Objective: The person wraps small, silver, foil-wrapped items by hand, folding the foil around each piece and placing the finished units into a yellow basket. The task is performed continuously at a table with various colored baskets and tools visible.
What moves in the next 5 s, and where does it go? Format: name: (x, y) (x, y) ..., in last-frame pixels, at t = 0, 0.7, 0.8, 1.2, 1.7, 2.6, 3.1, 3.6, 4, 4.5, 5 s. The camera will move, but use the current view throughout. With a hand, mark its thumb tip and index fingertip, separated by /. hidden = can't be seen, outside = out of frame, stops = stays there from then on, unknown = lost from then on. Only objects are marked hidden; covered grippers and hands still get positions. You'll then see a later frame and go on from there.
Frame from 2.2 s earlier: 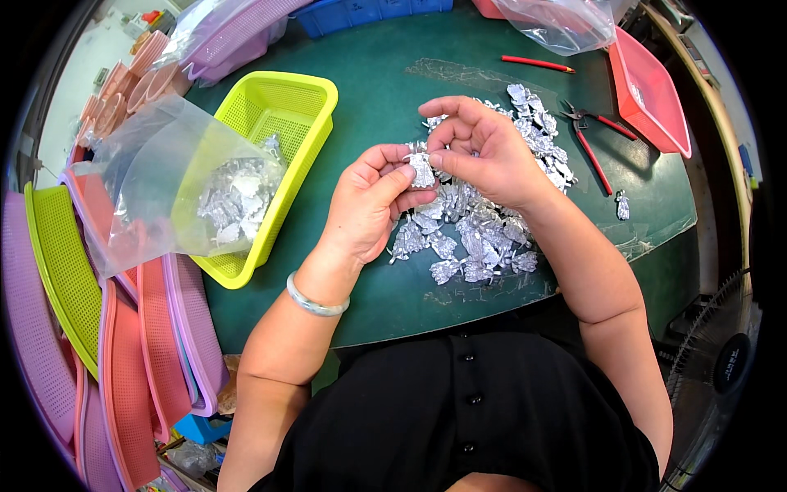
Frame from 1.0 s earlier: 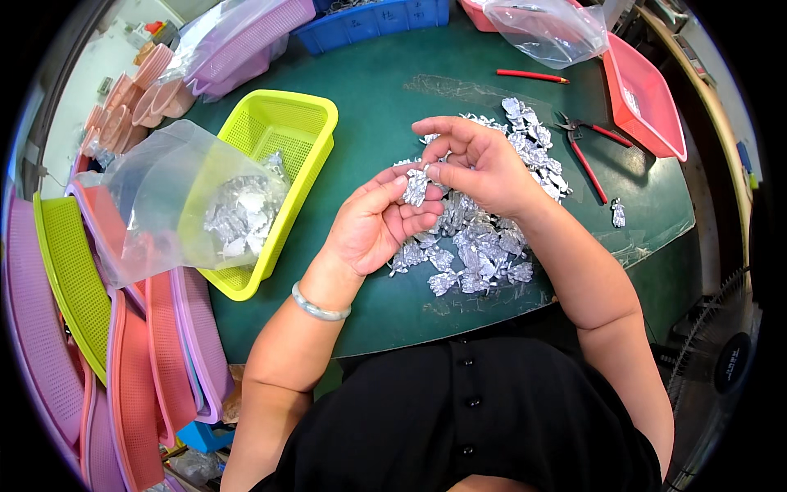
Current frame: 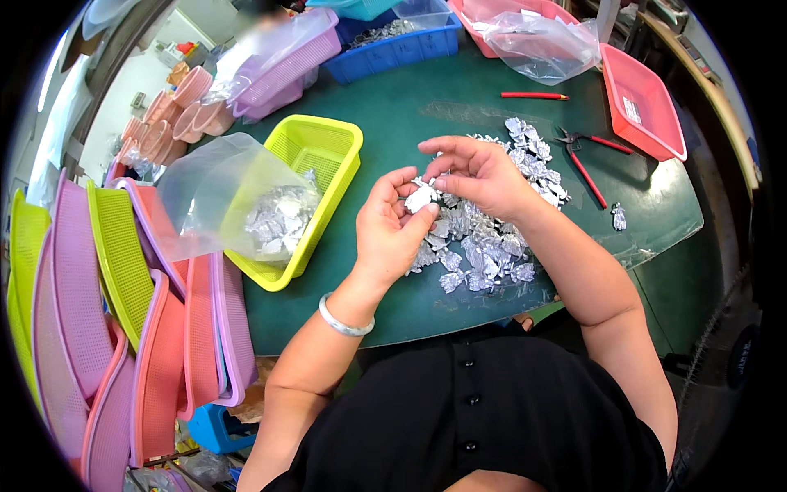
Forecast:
small silver metal pendant: (422, 197) (340, 267) (336, 269) stops
left hand: (435, 207)/(416, 170) (335, 267)/(336, 263) (330, 269)/(328, 265) outside outside unknown
right hand: (439, 182)/(422, 148) (429, 185)/(417, 161) (429, 184)/(418, 159) (428, 178)/(417, 152) (425, 179)/(411, 152) (431, 172)/(417, 146) (426, 172)/(414, 146) (430, 168)/(417, 145) (429, 171)/(416, 147) (428, 171)/(416, 148) (435, 165)/(423, 141)

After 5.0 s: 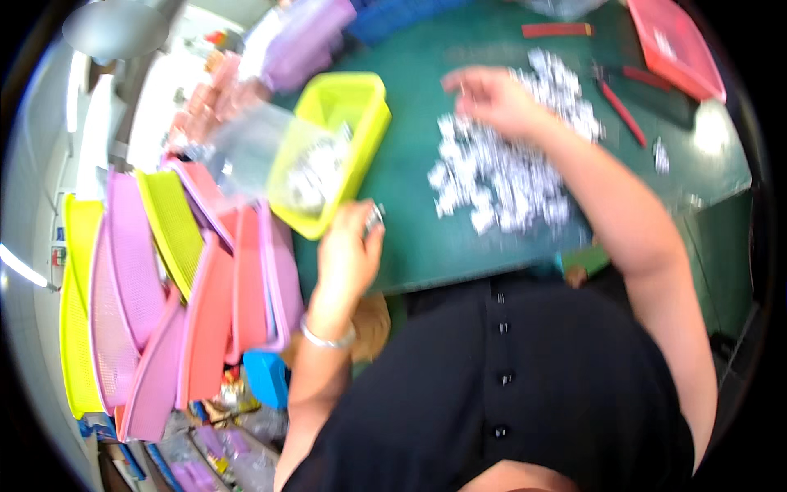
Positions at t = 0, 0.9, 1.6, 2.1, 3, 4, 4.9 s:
small silver metal pendant: (374, 218) (388, 208) (463, 136) (461, 143) stops
left hand: (377, 232)/(370, 208) (383, 217)/(379, 217) (450, 133)/(459, 131) (445, 137)/(466, 140) (441, 136)/(460, 136) (437, 133)/(465, 139) (437, 136)/(469, 137)
right hand: (461, 114)/(447, 93) (469, 112)/(457, 83) (468, 125)/(445, 98) (465, 128)/(449, 103) (461, 88)/(449, 36) (459, 125)/(442, 108) (457, 118)/(443, 103)

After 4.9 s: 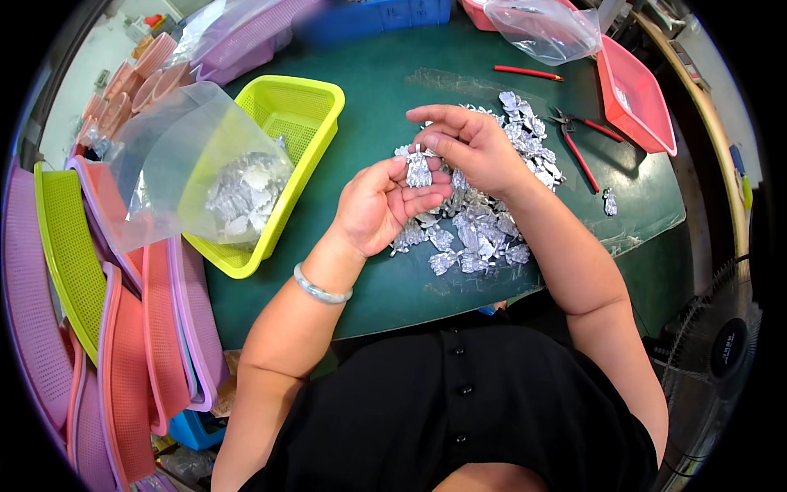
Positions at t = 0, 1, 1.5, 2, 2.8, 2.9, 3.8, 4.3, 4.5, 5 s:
small silver metal pendant: (418, 170) (422, 161) (422, 167) (422, 168) (424, 162) (424, 163) (416, 165) (420, 163) (429, 115) (421, 48)
left hand: (397, 158)/(434, 163) (417, 168)/(419, 168) (421, 174)/(420, 161) (422, 172)/(420, 164) (423, 170)/(424, 154) (424, 171)/(424, 154) (400, 164)/(432, 166) (399, 160)/(429, 168) (396, 150)/(421, 160) (393, 148)/(417, 155)
right hand: (428, 141)/(412, 121) (430, 146)/(413, 114) (431, 143)/(415, 112) (430, 148)/(411, 114) (432, 141)/(418, 111) (432, 141)/(418, 111) (433, 143)/(416, 110) (434, 140)/(414, 117) (434, 95)/(426, 86) (392, 19)/(389, 21)

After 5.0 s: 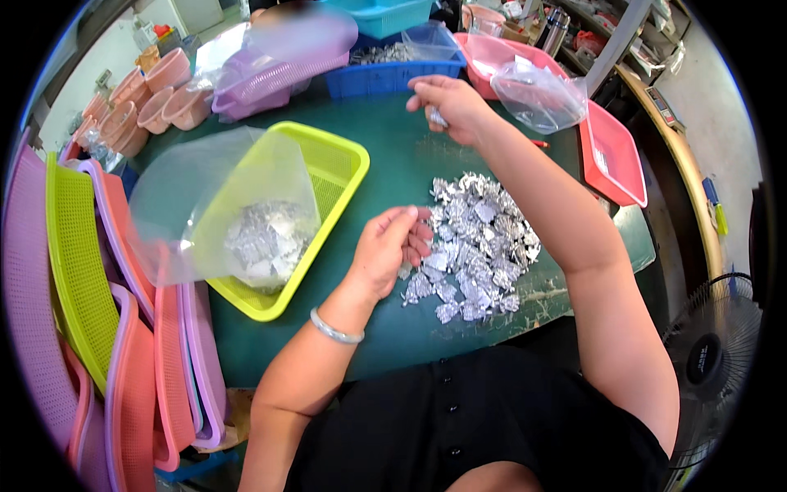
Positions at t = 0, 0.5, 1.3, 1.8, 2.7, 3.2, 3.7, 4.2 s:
small silver metal pendant: (437, 117) (442, 226) (431, 229) stops
left hand: (412, 210)/(429, 217) (428, 225)/(439, 233) (422, 226)/(435, 232) (418, 225)/(435, 225) (418, 224)/(431, 232) (422, 232)/(442, 228) (437, 238)/(436, 237) (419, 221)/(433, 219)
right hand: (416, 87)/(410, 87) (443, 180)/(424, 174) (463, 133)/(476, 55) (445, 39)/outside (441, 202)/(427, 184) (444, 204)/(430, 184) (448, 211)/(430, 186) (461, 213)/(440, 202)

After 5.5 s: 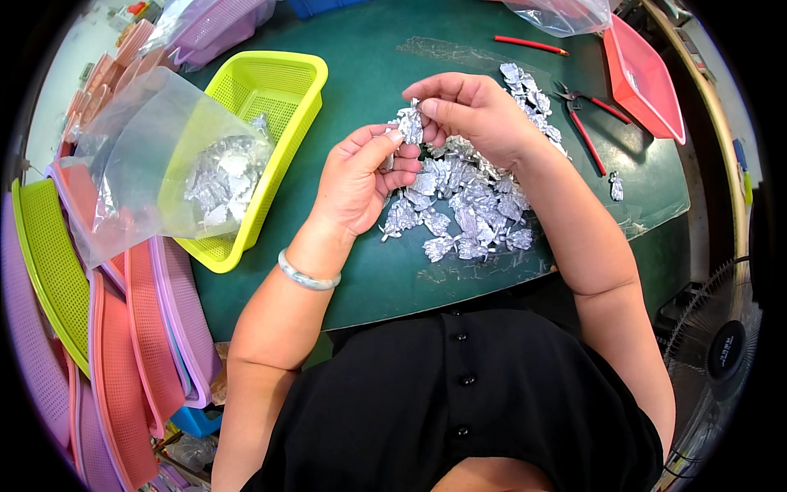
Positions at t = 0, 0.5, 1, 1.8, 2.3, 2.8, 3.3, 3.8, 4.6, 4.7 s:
small silver metal pendant: (409, 124) (418, 135) (418, 143) (396, 158) (388, 164) (376, 162) (375, 163) (382, 157) (377, 155) hidden
small silver metal pendant: hidden hidden hidden hidden (421, 133) (409, 134) (409, 136) (404, 130) (398, 144) (390, 146)
left hand: (393, 134)/(403, 133) (391, 136)/(409, 137) (412, 152)/(413, 138) (401, 145)/(406, 136) (398, 131)/(403, 129) (383, 125)/(390, 127) (381, 125)/(391, 127) (384, 125)/(394, 118) (374, 129)/(397, 120) (372, 126)/(394, 119)
right hand: (424, 109)/(409, 101) (426, 108)/(416, 106) (427, 117)/(403, 91) (460, 112)/(428, 91) (435, 130)/(413, 93) (429, 122)/(409, 100) (429, 123)/(409, 102) (426, 134)/(404, 99) (447, 112)/(419, 82) (449, 109)/(419, 79)

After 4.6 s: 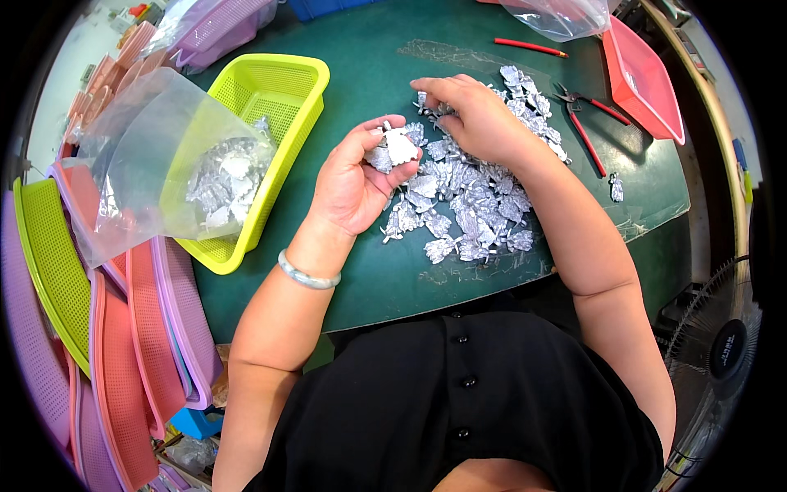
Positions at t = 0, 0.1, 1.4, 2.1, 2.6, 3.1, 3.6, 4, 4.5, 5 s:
small silver metal pendant: hidden hidden (409, 141) (394, 150) (383, 155) hidden hidden hidden hidden hidden
small silver metal pendant: hidden hidden hidden hidden hidden (421, 130) (410, 144) (411, 143) (410, 131) (406, 134)
left hand: (375, 131)/(398, 122) (374, 128)/(396, 122) (387, 127)/(389, 131) (367, 125)/(391, 122) (366, 124)/(394, 124) (395, 135)/(396, 127) (393, 131)/(393, 130) (395, 132)/(394, 129) (405, 146)/(400, 133) (397, 144)/(401, 127)
right hand: (448, 115)/(420, 84) (450, 112)/(420, 82) (426, 142)/(404, 105) (445, 122)/(426, 91) (452, 111)/(427, 84) (432, 123)/(413, 90) (426, 138)/(403, 111) (426, 144)/(402, 112) (426, 132)/(407, 102) (425, 141)/(401, 109)

